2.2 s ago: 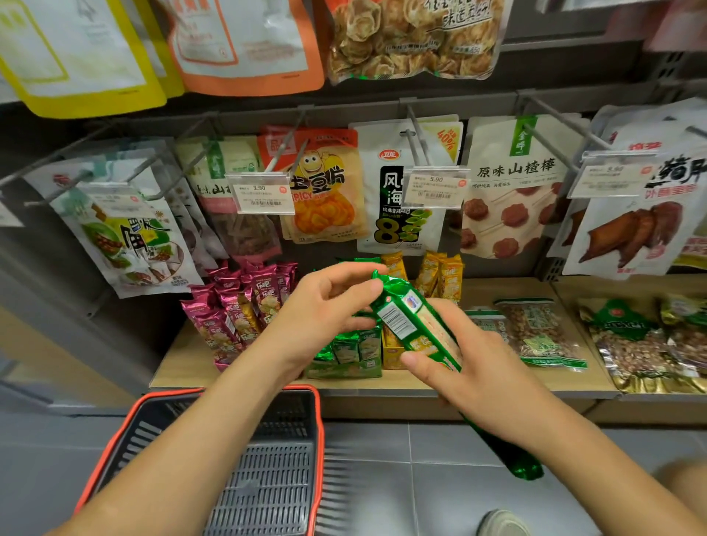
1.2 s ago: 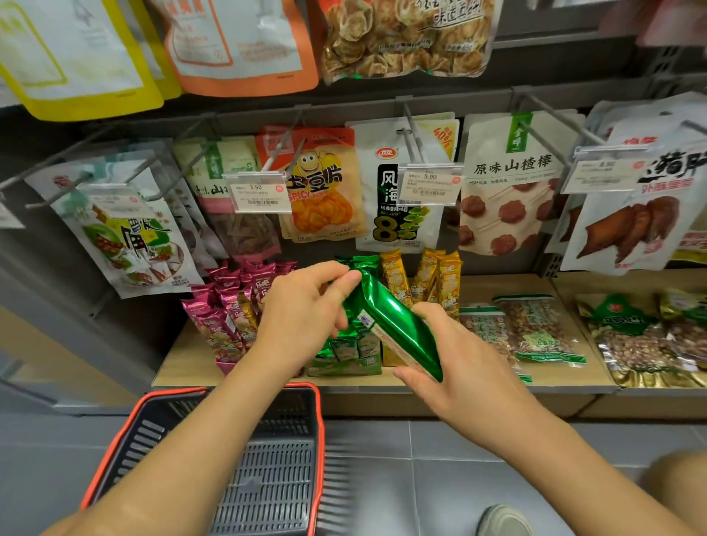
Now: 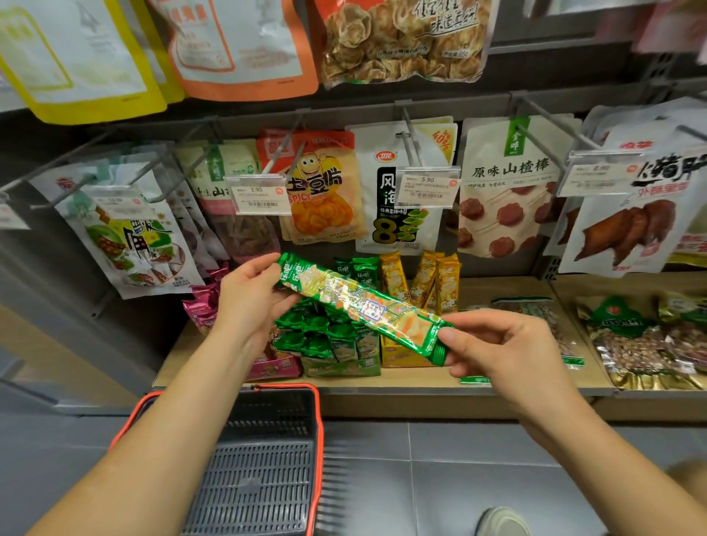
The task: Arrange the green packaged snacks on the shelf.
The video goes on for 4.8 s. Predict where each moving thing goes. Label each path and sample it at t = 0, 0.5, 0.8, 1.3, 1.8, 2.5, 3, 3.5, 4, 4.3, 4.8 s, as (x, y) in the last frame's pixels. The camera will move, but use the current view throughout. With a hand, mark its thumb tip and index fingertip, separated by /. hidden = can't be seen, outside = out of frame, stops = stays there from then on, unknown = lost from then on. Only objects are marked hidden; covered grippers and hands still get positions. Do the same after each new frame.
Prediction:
long green foil snack pack: (362, 307) (381, 309) (382, 311) (381, 309) (395, 302) (405, 269) (369, 279) (367, 295) (367, 295) hidden hidden
long green foil snack pack: hidden hidden hidden hidden hidden hidden hidden (365, 271) (371, 272) (393, 260) (414, 370)
left hand: (277, 265)/(282, 254) (320, 277)/(311, 272) (311, 281)/(314, 282) (323, 271)/(327, 272) (409, 319)/(410, 281) (363, 330)/(366, 293) (368, 332)/(365, 290) (370, 326)/(362, 280) (376, 319)/(367, 286) (377, 321)/(366, 286) (398, 286)/(413, 272)
right hand: (439, 336)/(438, 320) (467, 308)/(463, 317) (440, 337)/(453, 310) (462, 348)/(472, 354) (392, 333)/(393, 254) (397, 267)/(409, 239) (370, 270)/(370, 256) (375, 277)/(365, 278) (366, 270)/(367, 259) (405, 262)/(400, 239) (440, 292)/(418, 274)

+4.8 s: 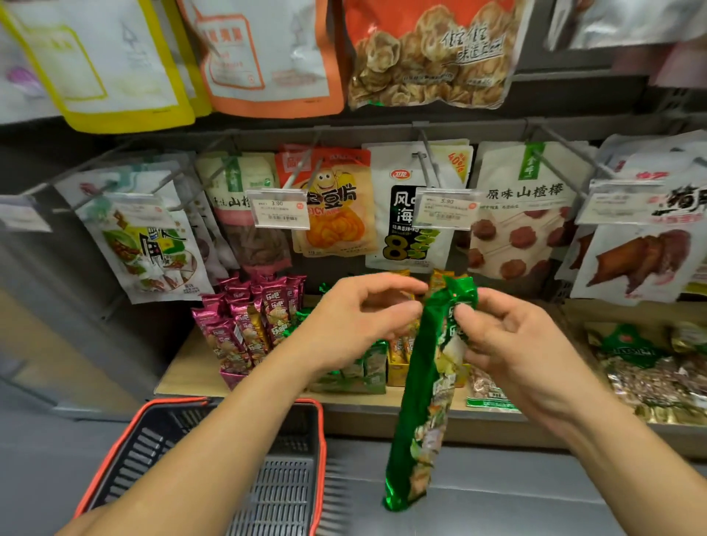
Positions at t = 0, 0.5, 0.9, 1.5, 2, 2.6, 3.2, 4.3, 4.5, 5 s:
long green foil snack pack: (429, 392) (477, 447) (482, 461) (494, 465) (445, 448) (418, 422) (356, 369) (397, 376) (396, 373) (382, 370)
left hand: (414, 306)/(430, 292) (398, 332)/(403, 324) (367, 331)/(376, 330) (396, 371)/(403, 344) (338, 330)/(355, 319) (335, 326)/(340, 327) (309, 308)/(309, 305) (383, 398)/(378, 349) (392, 401)/(395, 351) (338, 326)/(354, 314)
right hand: (457, 314)/(434, 294) (406, 339)/(382, 347) (385, 368)/(376, 373) (387, 393)/(380, 378) (371, 423)/(362, 332) (361, 430)/(361, 329) (378, 418)/(368, 358) (413, 388)/(407, 348) (412, 367)/(422, 313) (387, 423)/(379, 358)

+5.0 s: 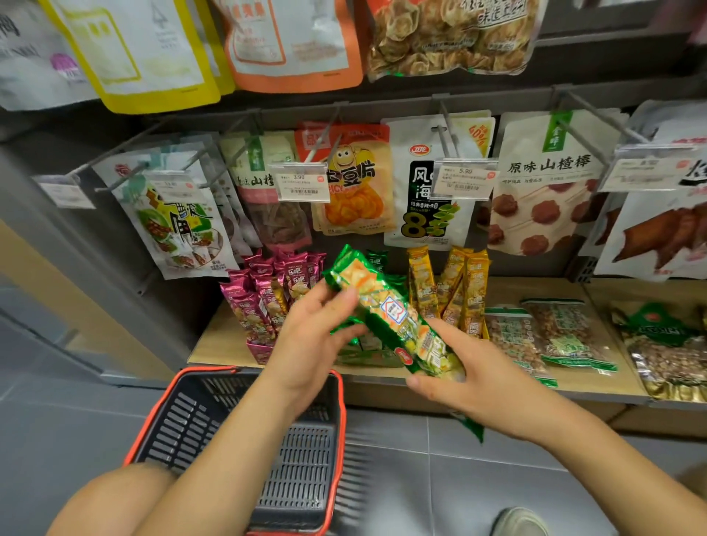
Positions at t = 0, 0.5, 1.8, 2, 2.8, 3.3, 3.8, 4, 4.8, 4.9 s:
long green foil snack pack: (400, 329) (413, 326) (406, 251) (398, 248) (390, 272) (385, 266) (385, 266) hidden hidden hidden
long green foil snack pack: hidden hidden hidden hidden hidden hidden (364, 307) (356, 301) (423, 402) (424, 402)
left hand: (358, 292)/(373, 281) (311, 290)/(325, 293) (387, 280)/(386, 274) (385, 282)/(387, 280) (384, 277)/(383, 267) (379, 328)/(370, 311) (370, 287)/(368, 286) (359, 252)/(357, 246) (357, 309)/(359, 279) (349, 306)/(352, 278)
right hand: (404, 381)/(396, 324) (467, 347)/(444, 317) (415, 241)/(413, 222) (403, 240)/(404, 223) (391, 263)/(392, 269) (372, 288)/(377, 262) (405, 336)/(386, 281) (395, 324)/(380, 273) (377, 355)/(369, 351) (371, 349)/(371, 353)

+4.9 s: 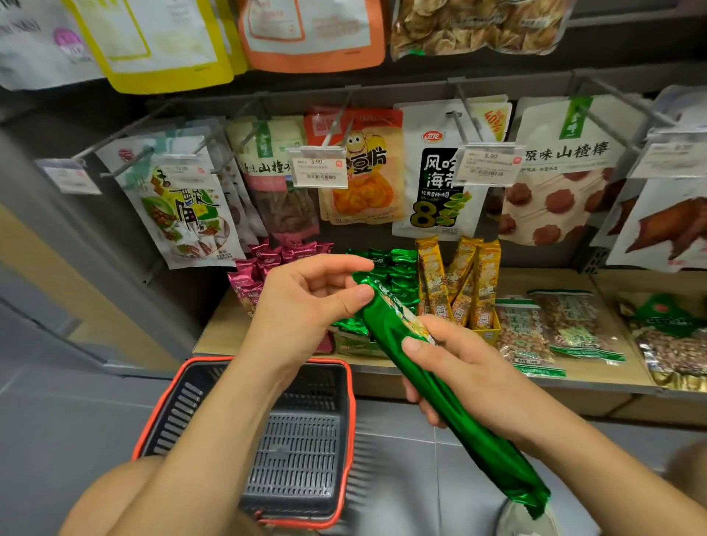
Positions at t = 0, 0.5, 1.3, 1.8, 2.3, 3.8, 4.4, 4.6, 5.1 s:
long green foil snack pack: (451, 392) (452, 387) (412, 326) (396, 328) (400, 332) (441, 344) (408, 344) (404, 333) (440, 289)
left hand: (372, 294)/(374, 266) (357, 291)/(368, 274) (370, 287)/(372, 286) (341, 271)/(344, 271) (323, 294)/(345, 286) (472, 378)/(457, 306) (333, 270)/(358, 263) (326, 287)/(344, 285) (349, 309)/(361, 313)
right hand: (395, 338)/(392, 343) (400, 350)/(394, 340) (404, 363)/(414, 303) (403, 377)/(405, 326) (424, 362)/(410, 328) (454, 312)/(446, 310) (397, 383)/(396, 313) (428, 387)/(403, 306) (463, 281)/(458, 250)

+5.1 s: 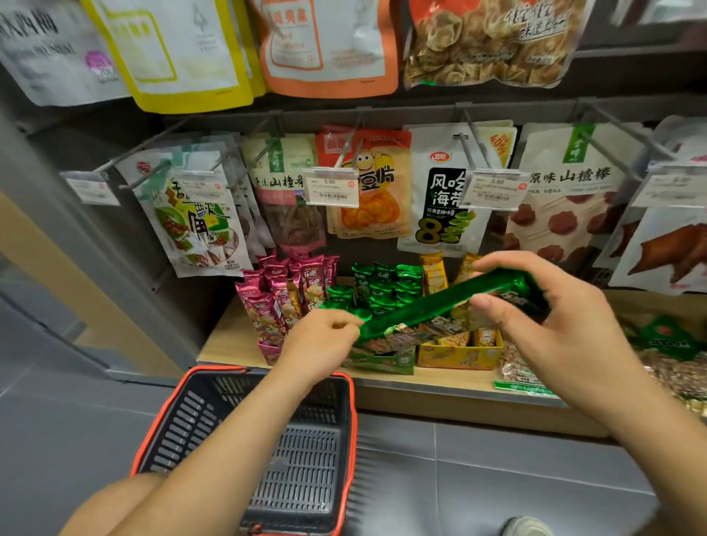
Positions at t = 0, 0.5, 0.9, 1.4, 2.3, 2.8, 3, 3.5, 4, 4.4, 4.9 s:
long green foil snack pack: (447, 309) (378, 316) (378, 324) hidden hidden hidden hidden hidden hidden hidden hidden
long green foil snack pack: hidden hidden (401, 276) (396, 279) (421, 296) (441, 387) (440, 366) (435, 379) (442, 375) (427, 359) (403, 343)
left hand: (356, 324)/(367, 328) (364, 336)/(368, 310) (362, 330)/(363, 308) (376, 334)/(379, 313) (372, 326)/(377, 324) (476, 366)/(469, 329) (454, 341)/(438, 312) (380, 283)/(390, 294) (377, 298)/(397, 291) (359, 287)/(376, 288) (355, 292)/(369, 280)
right hand: (470, 303)/(466, 272) (363, 301)/(362, 269) (370, 329)/(373, 297) (382, 285)/(381, 279) (464, 261)/(452, 253) (478, 290)/(476, 278) (452, 328)/(420, 299) (422, 341)/(404, 374) (411, 375)/(417, 352) (405, 382)/(436, 351) (405, 394)/(412, 335)

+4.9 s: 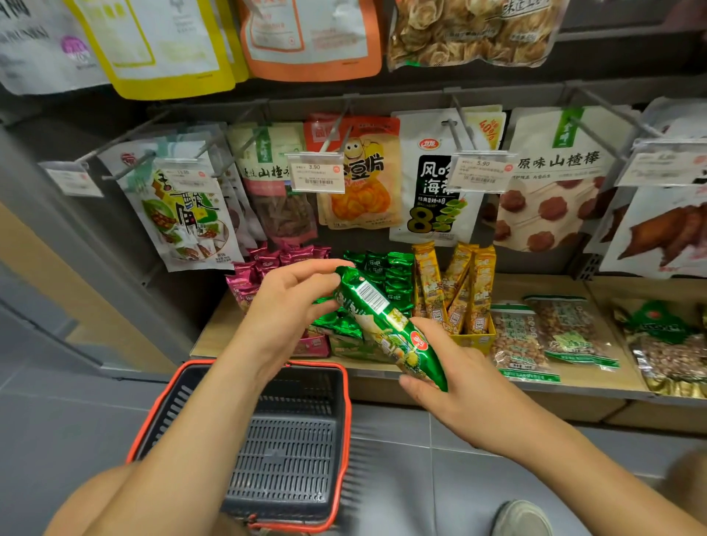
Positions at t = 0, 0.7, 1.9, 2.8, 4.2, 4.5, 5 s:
long green foil snack pack: (391, 329) (383, 329) (449, 313) (429, 328) (376, 269) (369, 282) (373, 295)
left hand: (342, 278)/(355, 266) (332, 261)/(334, 250) (461, 377)/(449, 342) (379, 382)/(370, 350) (363, 319)/(371, 299) (367, 317)/(372, 308) (368, 313)/(370, 284)
right hand: (394, 379)/(399, 320) (406, 351)/(392, 349) (444, 306)/(431, 298) (471, 283)/(467, 263) (379, 261)/(374, 235) (366, 277)/(364, 259) (376, 267)/(370, 268)

